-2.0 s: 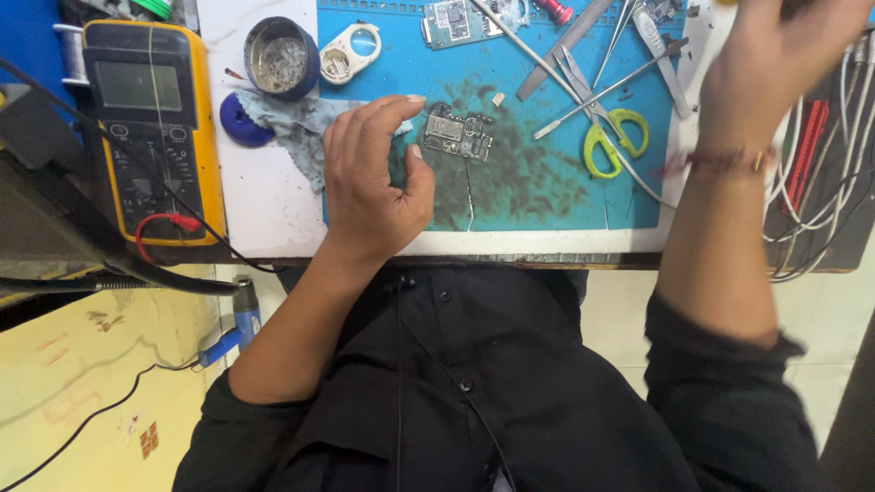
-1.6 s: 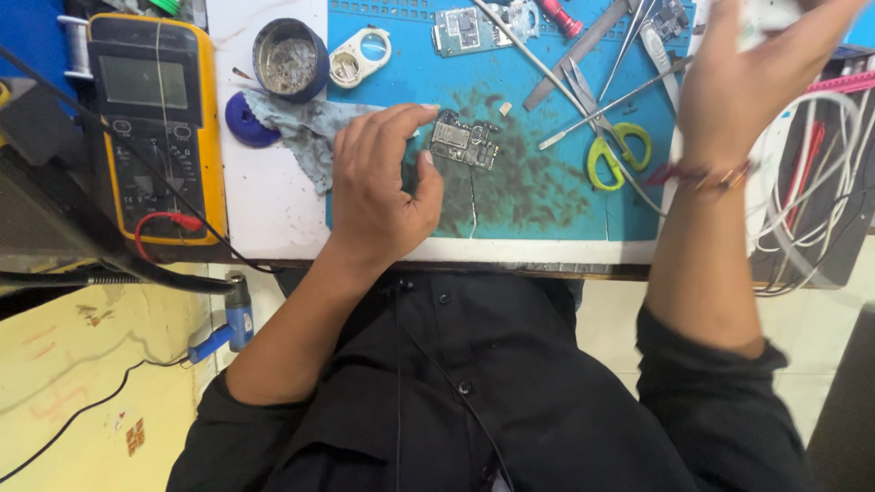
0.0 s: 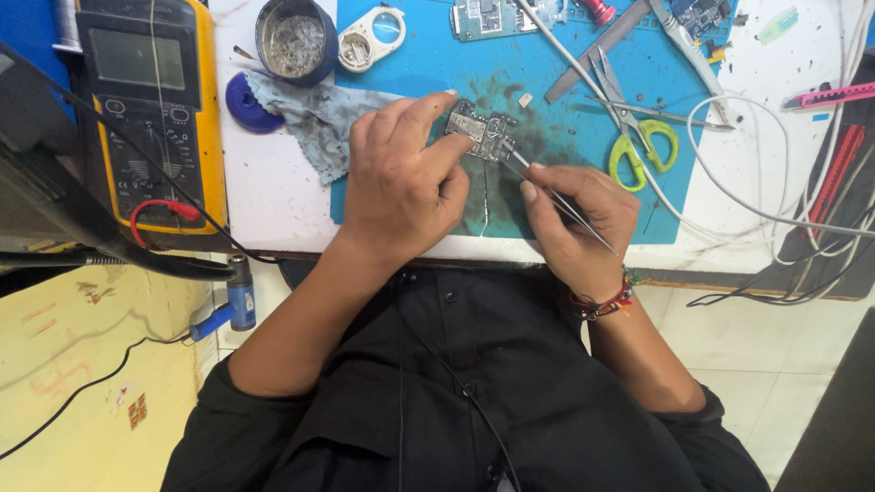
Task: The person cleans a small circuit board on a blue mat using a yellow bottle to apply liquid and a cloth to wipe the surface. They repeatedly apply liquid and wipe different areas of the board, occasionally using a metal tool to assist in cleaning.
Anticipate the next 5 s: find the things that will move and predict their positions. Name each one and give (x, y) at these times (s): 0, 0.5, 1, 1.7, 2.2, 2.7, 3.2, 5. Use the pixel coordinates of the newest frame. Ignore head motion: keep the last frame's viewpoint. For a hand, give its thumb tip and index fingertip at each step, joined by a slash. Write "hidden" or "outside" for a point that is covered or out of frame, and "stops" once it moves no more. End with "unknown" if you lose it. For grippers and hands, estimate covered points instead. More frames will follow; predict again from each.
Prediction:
stained light blue cloth: (314, 120) (314, 120) (372, 133) (454, 198) (468, 217) (497, 237) (490, 250) (677, 250)
metal tweezers: (554, 193) (569, 189) (559, 223) (563, 257) (556, 278) (561, 285) (529, 263) (722, 293)
left hand: (452, 164)/(465, 142) (369, 154)/(358, 110) (390, 141)/(376, 139) (440, 182)/(428, 179) (482, 235)/(490, 191) (485, 226)/(505, 212) (482, 214)/(508, 200) unknown
right hand: (528, 189)/(535, 173) (545, 188)/(569, 160) (535, 213)/(550, 187) (526, 246)/(541, 217) (517, 275)/(535, 267) (529, 268)/(539, 249) (522, 264)/(522, 267) (702, 275)/(731, 245)

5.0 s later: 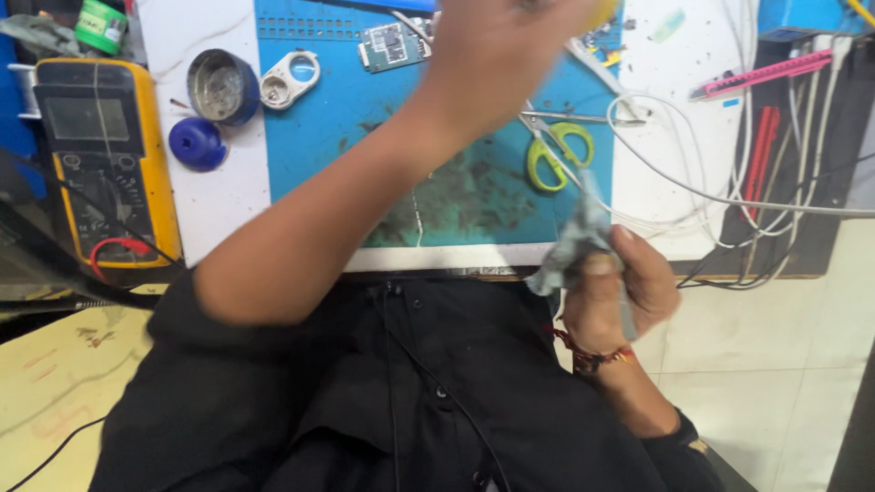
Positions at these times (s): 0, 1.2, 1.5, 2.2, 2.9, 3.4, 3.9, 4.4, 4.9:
small dark circuit board: (362, 154) (362, 154) (362, 154) (362, 154) (362, 154) (384, 141) stops
stained light blue cloth: (574, 243) (458, 204) (458, 204) (462, 200) (444, 193) stops
metal tweezers: (619, 280) (500, 222) (500, 221) (501, 220) (482, 223) (478, 223) (483, 222) (484, 228) (478, 220)
yellow squeeze bottle: hidden (342, 167) (343, 169) (342, 162) (279, 140) stops
right hand: (601, 265)/(621, 234) (473, 218)/(476, 195) (474, 218)/(478, 193) (478, 214)/(481, 193) (456, 210)/(458, 195) stops

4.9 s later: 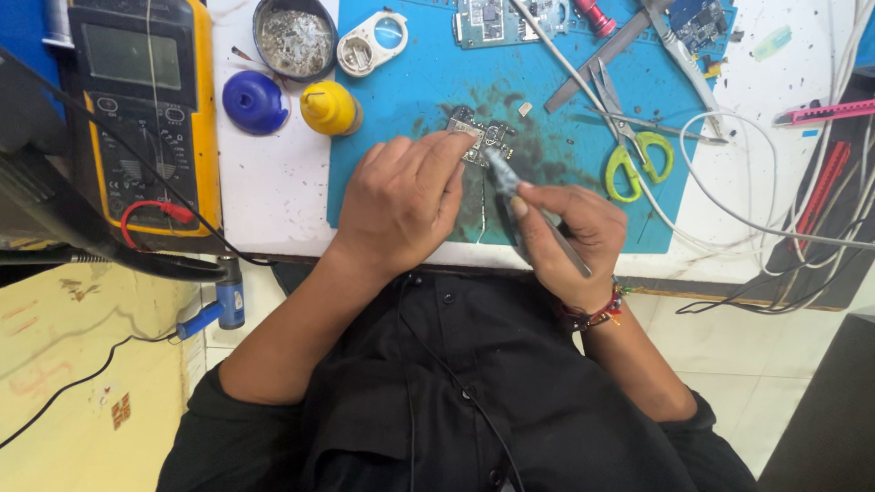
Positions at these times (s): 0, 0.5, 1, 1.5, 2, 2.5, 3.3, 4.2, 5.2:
stained light blue cloth: (505, 182) (509, 183) (539, 185) (515, 179) (515, 174) (503, 181) (512, 165) (510, 178) (513, 169)
metal tweezers: (544, 221) (548, 221) (569, 234) (549, 227) (546, 223) (537, 228) (546, 211) (546, 224) (550, 216)
left hand: (457, 170)/(471, 135) (457, 171)/(471, 136) (456, 175)/(471, 111) (471, 176)/(456, 129) (470, 175)/(460, 157) (470, 173)/(461, 157) (471, 171)/(463, 152) (471, 174)/(462, 158) (465, 176)/(458, 166)
right hand: (524, 203)/(528, 189) (523, 206)/(525, 194) (551, 202)/(559, 190) (525, 206)/(533, 192) (521, 201)/(529, 191) (520, 204)/(525, 191) (521, 194)/(528, 180) (524, 202)/(530, 191) (521, 198)/(527, 187)

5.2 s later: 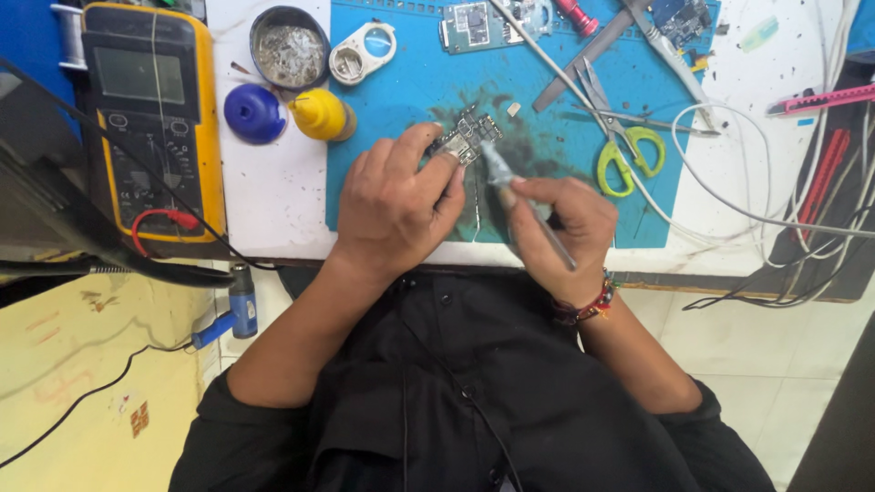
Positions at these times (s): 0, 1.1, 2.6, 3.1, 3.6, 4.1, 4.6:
small dark circuit board: (468, 138) (459, 149) stops
yellow squeeze bottle: (323, 115) (396, 130) (343, 127) stops
left hand: (452, 181)/(444, 171) (360, 135)/(383, 109) (377, 144)/(323, 94) (442, 195)/(439, 179) (450, 185)/(450, 170) stops

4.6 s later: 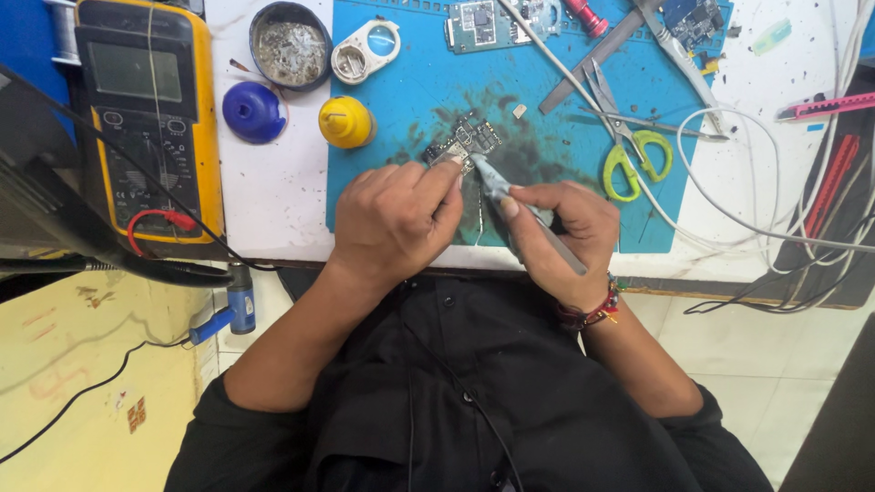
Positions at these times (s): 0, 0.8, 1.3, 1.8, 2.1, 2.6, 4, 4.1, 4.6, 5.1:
stained light blue cloth: (495, 183) (501, 179) (502, 178) (493, 177) (500, 179) (493, 181) (554, 227) (553, 227) (522, 247) (527, 237)
metal tweezers: (537, 224) (541, 224) (541, 225) (535, 226) (538, 224) (536, 226) (602, 224) (600, 221) (573, 274) (571, 228)
left hand: (455, 185)/(454, 169) (454, 185)/(451, 172) (453, 185)/(451, 170) (454, 184)/(453, 171) (455, 184)/(453, 171) (456, 186)/(453, 173) (504, 217)/(506, 166) (506, 222)/(510, 182) (488, 229)/(499, 216) (487, 219)/(494, 195)
right hand: (514, 199)/(518, 190) (517, 203)/(522, 197) (516, 204)/(522, 199) (512, 200)/(518, 191) (516, 199)/(521, 190) (512, 201)/(518, 187) (597, 217)/(577, 195) (593, 217)/(570, 197) (547, 262)/(558, 246) (564, 225)/(554, 208)

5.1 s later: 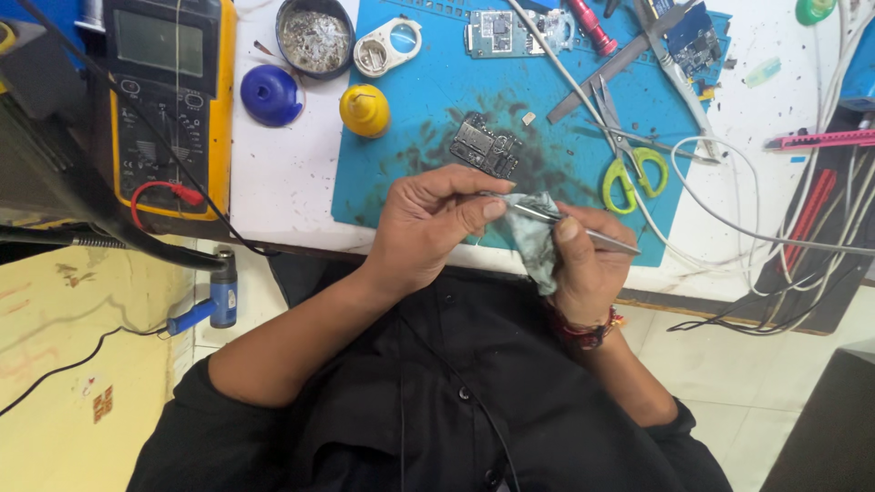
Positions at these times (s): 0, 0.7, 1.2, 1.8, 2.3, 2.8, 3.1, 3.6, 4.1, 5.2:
stained light blue cloth: (533, 232) (510, 223) (508, 208) (510, 217) (506, 220) (495, 238) (497, 204) (486, 239) (488, 242) (520, 268)
metal tweezers: (574, 228) (545, 269) (548, 243) (543, 230) (541, 231) (549, 273) (630, 253) (614, 230) (597, 223) (599, 269)
left hand: (497, 211)/(506, 188) (514, 228)/(525, 233) (487, 219)/(496, 193) (468, 185)/(483, 148) (471, 187)/(483, 145) (479, 197)/(485, 196) (457, 173)/(470, 181) (471, 192)/(483, 204) (488, 209)/(493, 216) (507, 250)/(511, 240)
right hand: (569, 224)/(559, 209) (511, 242)/(527, 230) (525, 222)/(525, 203) (523, 211)/(521, 193) (523, 215)/(520, 197) (521, 263)/(529, 247) (605, 250)/(615, 224) (581, 235)/(583, 208) (568, 232)/(567, 212) (605, 265)/(583, 253)

